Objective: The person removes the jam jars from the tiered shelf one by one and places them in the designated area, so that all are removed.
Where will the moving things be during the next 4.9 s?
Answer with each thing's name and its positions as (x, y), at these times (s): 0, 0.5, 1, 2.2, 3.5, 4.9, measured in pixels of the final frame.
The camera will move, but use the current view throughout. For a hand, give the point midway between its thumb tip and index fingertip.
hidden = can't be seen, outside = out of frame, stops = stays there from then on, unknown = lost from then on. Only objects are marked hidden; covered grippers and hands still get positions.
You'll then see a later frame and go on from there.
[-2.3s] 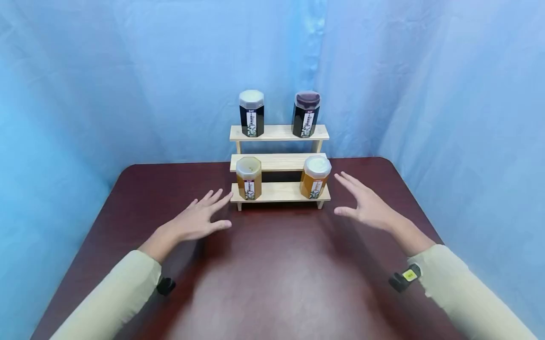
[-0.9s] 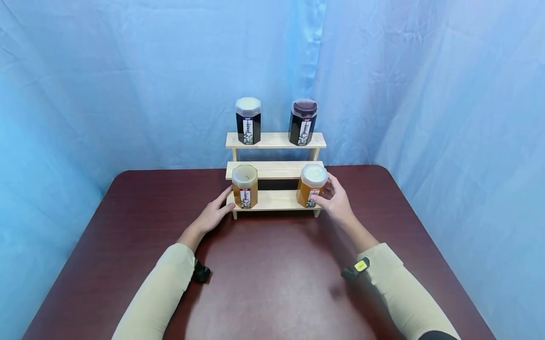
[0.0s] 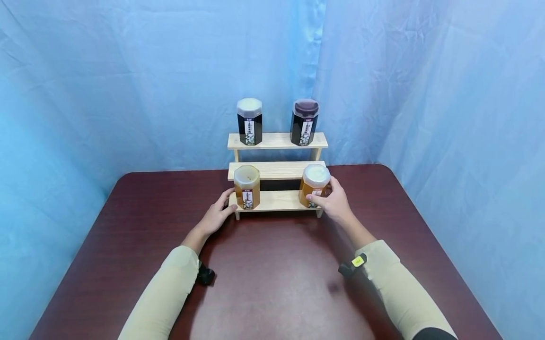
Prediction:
amber jam jar with white lid: (314, 186) (314, 186) (314, 186) (352, 182) (340, 174) (336, 175)
right hand: (317, 186) (317, 186) (317, 186) (355, 180) (343, 173) (339, 130)

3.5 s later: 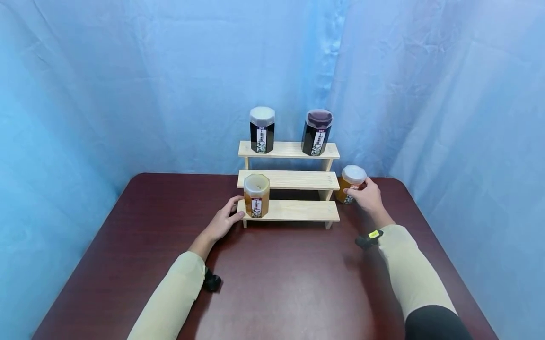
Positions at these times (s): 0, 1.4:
right hand: (353, 183) (352, 140)

